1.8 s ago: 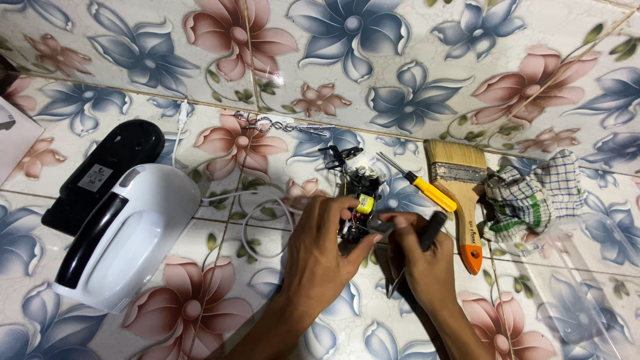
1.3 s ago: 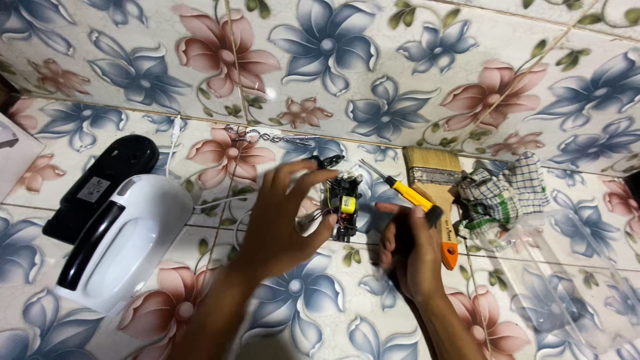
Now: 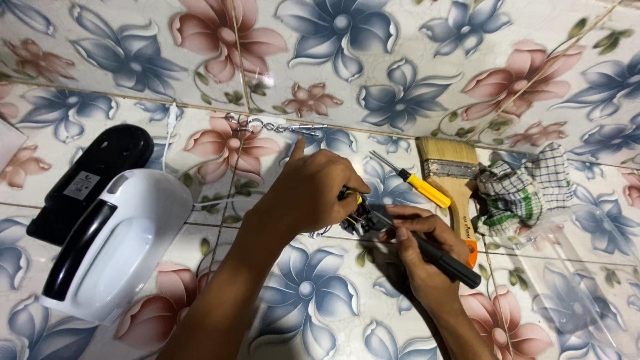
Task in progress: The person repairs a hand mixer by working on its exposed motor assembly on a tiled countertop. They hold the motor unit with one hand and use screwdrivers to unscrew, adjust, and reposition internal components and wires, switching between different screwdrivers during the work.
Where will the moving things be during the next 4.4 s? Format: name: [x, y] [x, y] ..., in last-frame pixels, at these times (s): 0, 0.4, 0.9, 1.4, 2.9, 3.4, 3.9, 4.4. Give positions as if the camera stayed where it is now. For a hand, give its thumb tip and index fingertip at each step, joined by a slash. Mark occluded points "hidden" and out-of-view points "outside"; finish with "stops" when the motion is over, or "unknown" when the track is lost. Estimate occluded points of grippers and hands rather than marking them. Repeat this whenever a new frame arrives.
mixer motor assembly with wires: [358, 210] [353, 210] [347, 206] stops
black-handled screwdriver: [425, 248] [417, 234] [428, 215] [421, 211] stops
left hand: [356, 203]/[360, 195] [350, 192]/[349, 191] [353, 189]/[353, 188] stops
right hand: [401, 230]/[399, 231] [399, 220]/[392, 219] [401, 208]/[396, 201] [389, 206]/[386, 201] [383, 206]/[380, 200] stops

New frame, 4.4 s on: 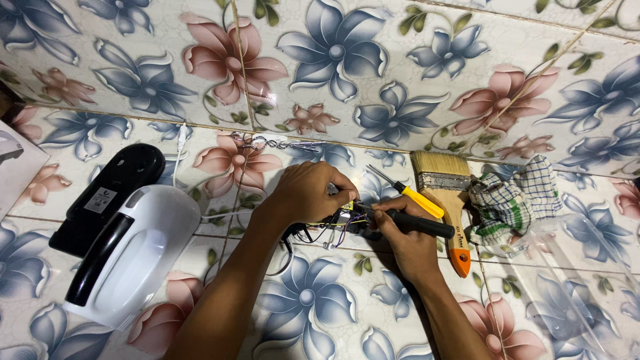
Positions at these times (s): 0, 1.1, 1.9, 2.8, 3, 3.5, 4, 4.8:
mixer motor assembly with wires: [345, 214] [343, 212] [342, 212] [350, 207] [342, 211] [354, 203] [350, 199] [347, 199]
black-handled screwdriver: [408, 221] [408, 218] [408, 221] [426, 216] [422, 220] [431, 229] [372, 248] [352, 248]
left hand: [352, 197]/[350, 196] [352, 196]/[349, 196] [352, 197]/[349, 195] [373, 193]/[338, 187] [372, 243]/[338, 222] [345, 222]/[334, 200] [330, 213]/[328, 194] [330, 213]/[328, 198]
right hand: [377, 215]/[376, 211] [376, 213]/[374, 208] [376, 214]/[376, 213] [405, 196]/[398, 191] [396, 201]/[386, 198] [413, 204]/[392, 201] [354, 236]/[367, 222] [335, 238]/[352, 228]

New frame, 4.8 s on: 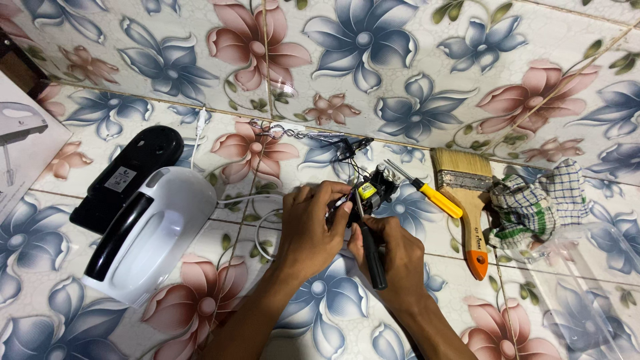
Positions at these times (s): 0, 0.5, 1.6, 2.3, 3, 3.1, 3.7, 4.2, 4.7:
black-handled screwdriver: [369, 243] [368, 242] [366, 242] [370, 243] [370, 245] [373, 250] [371, 245] [364, 246] [436, 268]
right hand: [352, 232]/[370, 223] [352, 230]/[371, 224] [350, 230]/[366, 223] [354, 229]/[371, 226] [355, 229]/[367, 228] [357, 230]/[369, 230] [354, 228]/[367, 225] [349, 229]/[361, 224] [430, 227]/[434, 232]

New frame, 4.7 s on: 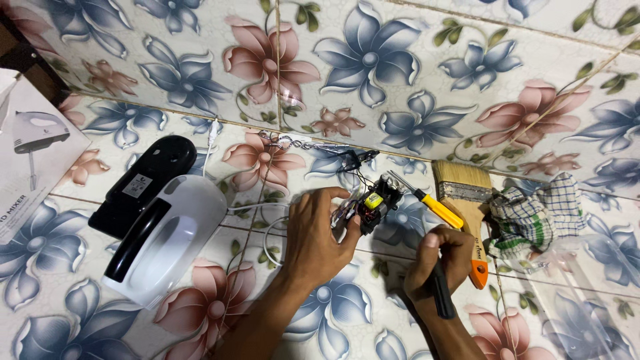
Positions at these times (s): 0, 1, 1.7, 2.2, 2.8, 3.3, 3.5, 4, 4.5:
mixer motor assembly with wires: [373, 204] [385, 209] [384, 211] [380, 207] [381, 202] [384, 206] [382, 206] [384, 205] [377, 207]
black-handled screwdriver: [436, 275] [448, 250] [469, 256] [456, 254] [449, 271] [440, 263] [431, 261] [426, 253] [459, 266]
left hand: [358, 220]/[345, 193] [389, 224]/[371, 199] [376, 224]/[371, 196] [382, 224]/[370, 194] [375, 230]/[378, 207] [376, 234]/[380, 215] [373, 235]/[379, 214] [372, 235]/[383, 216] [378, 234]/[373, 205]
right hand: [431, 236]/[434, 241] [436, 226]/[449, 227] [471, 219]/[451, 225] [450, 218]/[445, 223] [465, 242]/[428, 255] [455, 239]/[414, 249] [439, 234]/[401, 244] [426, 226]/[392, 237] [461, 234]/[440, 241]

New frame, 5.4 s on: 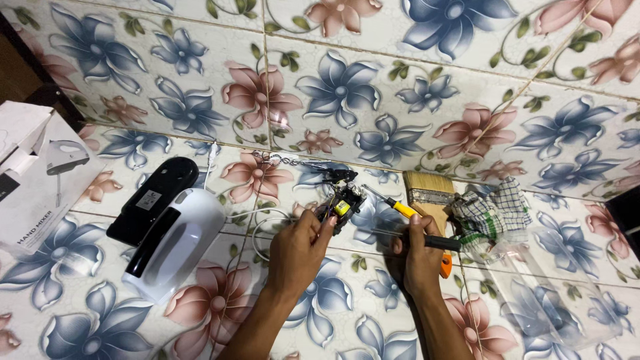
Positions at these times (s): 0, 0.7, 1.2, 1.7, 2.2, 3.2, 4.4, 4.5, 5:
black-handled screwdriver: [415, 239] [393, 245] [368, 243] [356, 240] [359, 244] [346, 247] [349, 239] stops
left hand: [330, 224]/[319, 221] [342, 229]/[322, 198] [337, 223]/[322, 193] stops
right hand: [415, 217]/[410, 230] [387, 234]/[392, 240] [360, 234]/[365, 232] [345, 238]/[348, 222] [347, 241]/[356, 233] [335, 243]/[344, 238] [336, 235]/[348, 233] stops

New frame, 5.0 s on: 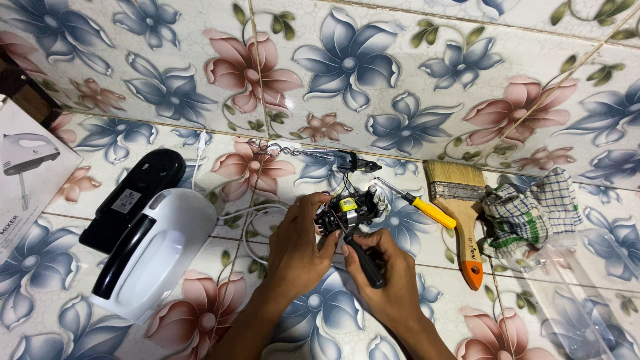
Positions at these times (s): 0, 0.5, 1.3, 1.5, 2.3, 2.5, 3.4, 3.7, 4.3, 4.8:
mixer motor assembly with wires: [349, 210] [347, 209] [348, 210] [349, 210] [349, 212] [349, 212] [350, 209] [346, 202] [350, 213] [345, 261]
black-handled screwdriver: [360, 253] [362, 254] [376, 293] [376, 286] [362, 258] [368, 257] [400, 263] [400, 263] [396, 268] [405, 330]
left hand: [338, 234]/[324, 198] [338, 231]/[319, 195] [333, 230]/[319, 192] [335, 232]/[320, 193] [336, 235]/[316, 195] [336, 235]/[317, 197] [343, 230]/[316, 192] [336, 216]/[315, 196] [329, 214]/[316, 209] [317, 249]/[325, 232]
right hand: [344, 252]/[356, 247] [347, 249]/[361, 245] [363, 273]/[379, 277] [362, 269]/[378, 273] [347, 254]/[358, 251] [352, 251]/[362, 251] [391, 247]/[400, 258] [392, 247]/[400, 257] [388, 252]/[398, 262] [392, 308]/[392, 289]

